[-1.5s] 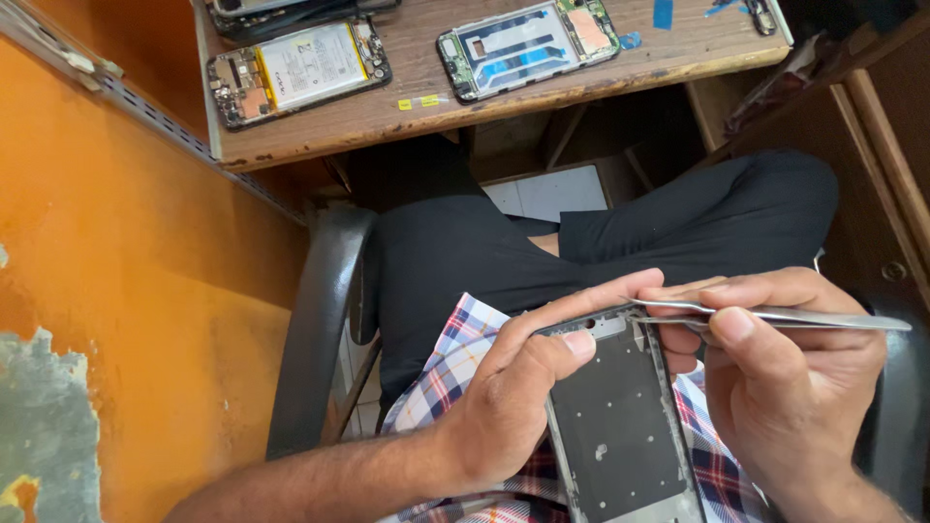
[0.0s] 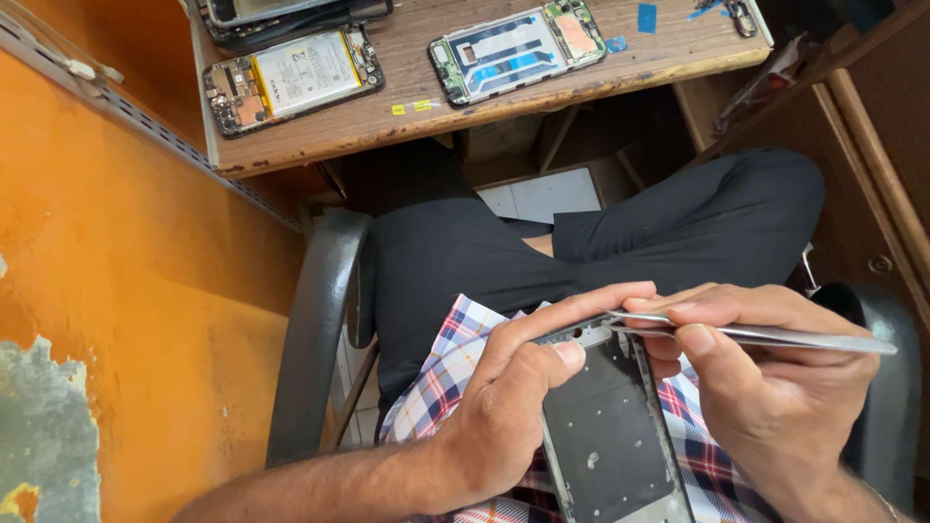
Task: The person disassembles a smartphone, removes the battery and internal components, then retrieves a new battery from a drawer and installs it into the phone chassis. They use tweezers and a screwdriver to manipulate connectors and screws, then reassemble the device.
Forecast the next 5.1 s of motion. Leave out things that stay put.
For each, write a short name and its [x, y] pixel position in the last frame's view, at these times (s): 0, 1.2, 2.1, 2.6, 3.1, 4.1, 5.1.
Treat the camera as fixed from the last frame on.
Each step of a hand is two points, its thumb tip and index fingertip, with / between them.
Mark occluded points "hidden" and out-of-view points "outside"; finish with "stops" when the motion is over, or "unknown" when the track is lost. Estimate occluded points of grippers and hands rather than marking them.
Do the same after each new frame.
bare gray phone midframe: [610, 433] [567, 356] [688, 273] [607, 285] [587, 351] stops
curved metal tweezers: [759, 334] hidden hidden [776, 349] [685, 309] [607, 312] [765, 270]
left hand: [567, 355]/[648, 304] [481, 261]/[546, 213] [390, 216]/[518, 197] [492, 251]/[503, 191] [554, 297]/[557, 216] [565, 304]/[568, 230] [557, 292]/[575, 243]
right hand: [691, 325]/[685, 320] [627, 436]/[578, 393] [740, 335]/[761, 324] [702, 345]/[680, 330] [612, 292]/[620, 233] [583, 272]/[582, 244] [816, 188]/[728, 233]

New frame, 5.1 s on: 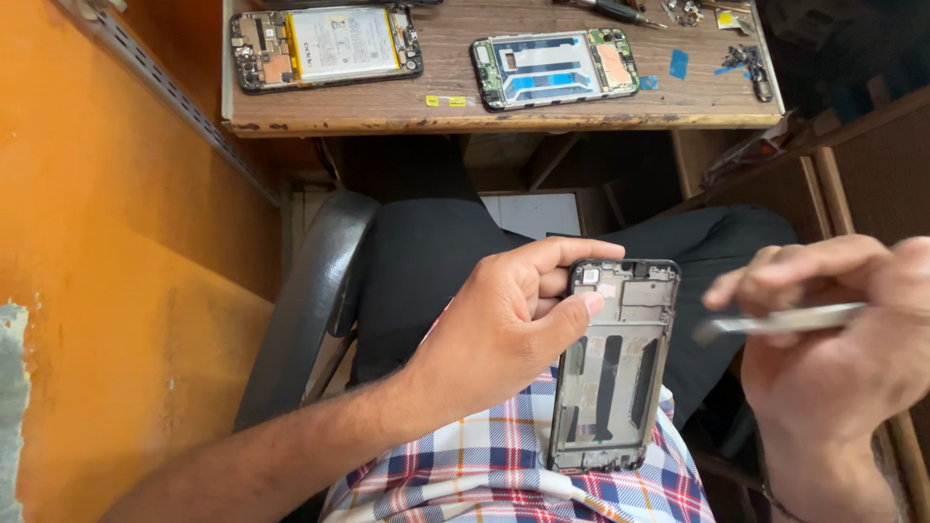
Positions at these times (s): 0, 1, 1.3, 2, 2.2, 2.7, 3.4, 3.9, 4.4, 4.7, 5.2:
bare gray phone midframe: [613, 366] [622, 373] [625, 376] [628, 383] [619, 386] [611, 390] [613, 352] [398, 119] [336, 54] [373, 49] [374, 89]
curved metal tweezers: [799, 320] [703, 356] [716, 352] [709, 301] [692, 302] [644, 287] [831, 259] [800, 241] [757, 247] [768, 248] [821, 230]
phone chassis with blue adhesive strips: [554, 68] [554, 68] [554, 68] [554, 68] [554, 68] [554, 68] [554, 68] [554, 68] [554, 68] [554, 68] [566, 92]
green motherboard with copper shield: [612, 62] [612, 62] [612, 62] [612, 62] [612, 62] [612, 62] [612, 62] [612, 62] [612, 62] [612, 62] [621, 89]
left hand: [600, 302]/[620, 259] [608, 308]/[627, 263] [609, 314]/[631, 266] [608, 316]/[627, 268] [609, 321]/[632, 276] [585, 319]/[611, 275] [566, 256]/[571, 184] [388, 42]/outside [387, 21]/outside [402, 38]/outside [535, 86]/[538, 39]
right hand: [868, 252]/[766, 279] [691, 323]/[689, 304] [702, 327]/[697, 308] [636, 316]/[666, 298] [632, 304]/[649, 291] [621, 345]/[628, 318] [825, 260]/[835, 245] [799, 276]/[816, 273] [762, 279]/[761, 300] [776, 278]/[783, 289] [768, 230]/[799, 231]

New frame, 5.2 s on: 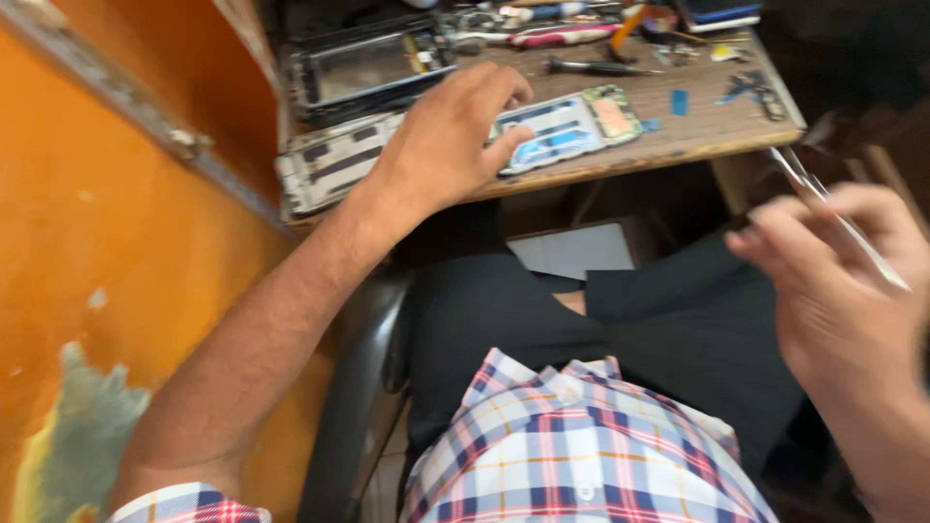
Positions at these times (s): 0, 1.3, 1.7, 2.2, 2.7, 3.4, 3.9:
curved metal tweezers: [840, 221] [844, 150] [890, 294] [851, 388] [836, 421] [832, 470] [866, 410]
phone chassis with blue adhesive strips: [559, 131] [550, 133] [620, 340] [643, 437] [659, 453] [660, 462] [666, 461]
green motherboard with copper shield: [612, 115] [605, 105] [636, 263] [665, 367] [680, 385] [681, 400] [695, 399]
left hand: [520, 141]/[512, 102] [578, 120]/[577, 92] [621, 324]/[594, 218] [638, 437]/[619, 315] [650, 458]/[633, 326] [648, 469]/[640, 340] [653, 462]/[639, 341]
right hand: [783, 229]/[816, 226] [791, 143]/[817, 145] outside/[894, 268] [820, 375]/[820, 345] [782, 395]/[792, 368] [779, 430]/[786, 400] [826, 391]/[813, 376]

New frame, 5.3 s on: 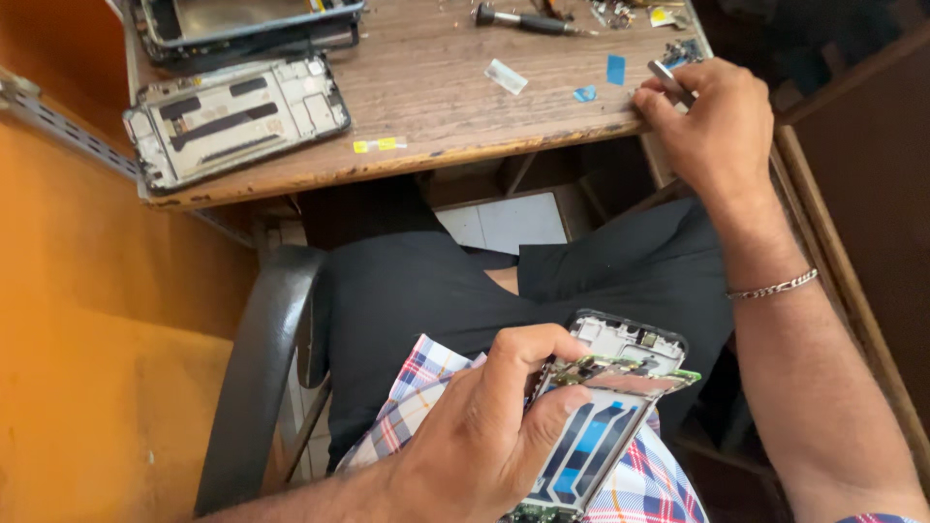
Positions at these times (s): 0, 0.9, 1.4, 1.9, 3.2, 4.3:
curved metal tweezers: [671, 84] [780, 111] [758, 215] [752, 249] [727, 289] [693, 300]
phone chassis with blue adhesive strips: [599, 421] [600, 426] [599, 429] [609, 425] [600, 425] [619, 428]
green motherboard with copper shield: [622, 378] [627, 383] [632, 382] [640, 378] [631, 396] [657, 396]
left hand: [576, 399]/[560, 350] [577, 402]/[564, 348] [583, 400]/[563, 344] [592, 399]/[574, 342] [592, 425]/[574, 364] [609, 416]/[595, 361]
right hand: [644, 96]/[662, 89] [766, 144]/[744, 171] [728, 242]/[702, 255] [699, 284]/[690, 287] [671, 334]/[669, 308] [664, 344]/[658, 329]

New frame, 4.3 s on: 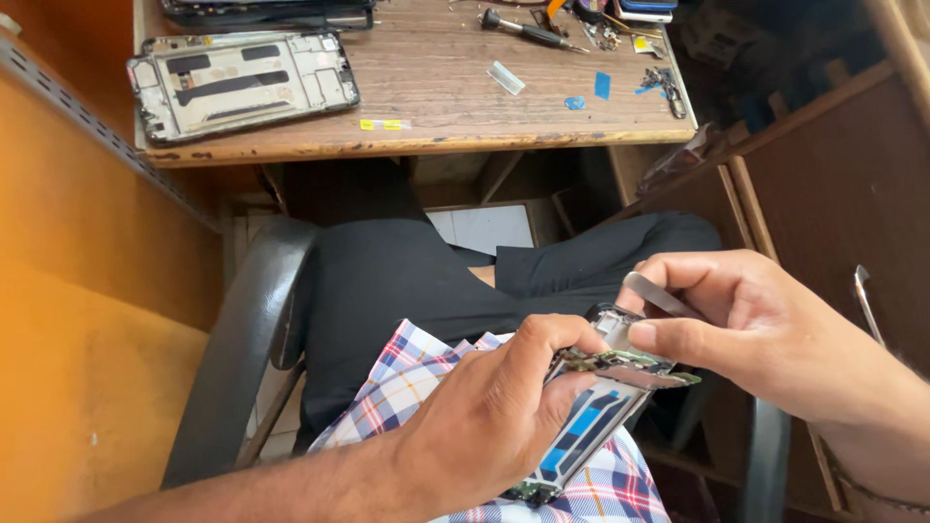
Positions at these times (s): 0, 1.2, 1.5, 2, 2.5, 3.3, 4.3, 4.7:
curved metal tweezers: [666, 299] [671, 315] [669, 313] [659, 298] [666, 293] [673, 298] [654, 321] [674, 296]
green motherboard with copper shield: [632, 372] [639, 385] [641, 384] [619, 362] [625, 362] [620, 362] [621, 376] [612, 372]
left hand: [587, 391]/[580, 337] [592, 401]/[590, 350] [590, 401]/[587, 347] [581, 373]/[569, 325] [584, 373]/[572, 325] [581, 374]/[572, 326] [581, 389]/[579, 343] [577, 381]/[572, 335]
right hand: [637, 337]/[632, 324] [635, 343]/[638, 343] [630, 340]/[636, 343] [645, 320]/[619, 312] [627, 316]/[611, 301] [634, 321]/[629, 302] [640, 340]/[636, 310] [653, 311]/[628, 295]

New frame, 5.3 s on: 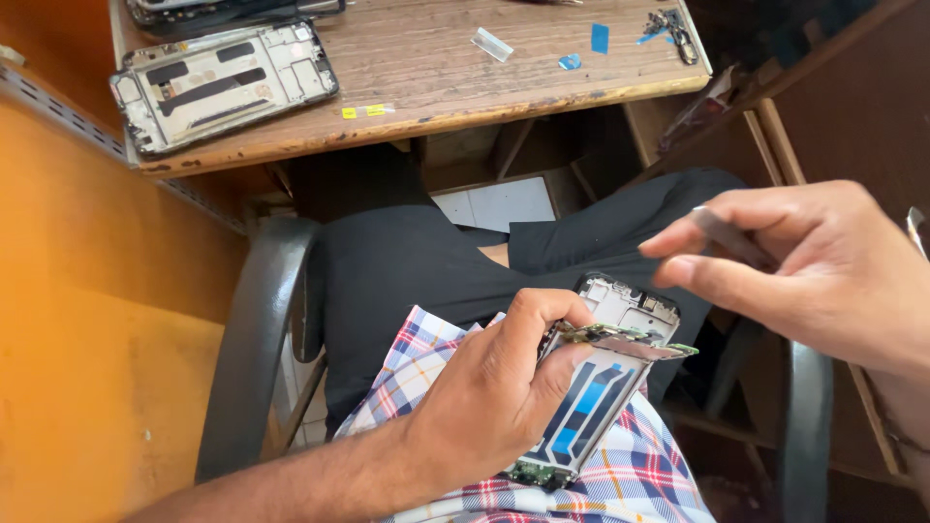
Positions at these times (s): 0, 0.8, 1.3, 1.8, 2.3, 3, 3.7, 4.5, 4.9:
curved metal tweezers: [734, 241] [679, 303] [666, 296] [662, 300] [652, 297] [755, 320] [704, 326] [679, 309] [698, 286]
phone chassis with blue adhesive strips: [589, 382] [611, 398] [607, 399] [604, 401] [598, 403] [596, 393] [607, 395] [597, 388] [618, 337]
green motherboard with copper shield: [628, 344] [645, 372] [638, 373] [637, 374] [621, 374] [625, 350] [636, 328] [628, 324] [646, 295]
left hand: [581, 352]/[569, 311] [603, 377]/[593, 346] [594, 380]/[584, 350] [592, 383]/[584, 355] [584, 384]/[574, 352] [577, 369]/[561, 329] [583, 354]/[577, 277] [610, 327]/[592, 307] [657, 420]/[651, 267]
right hand: [675, 270]/[657, 252] [630, 327]/[629, 330] [630, 326]/[631, 337] [627, 329]/[624, 335] [625, 330]/[618, 342] [670, 370]/[719, 294] [638, 360]/[651, 299] [636, 335]/[631, 319] [662, 294]/[653, 294]

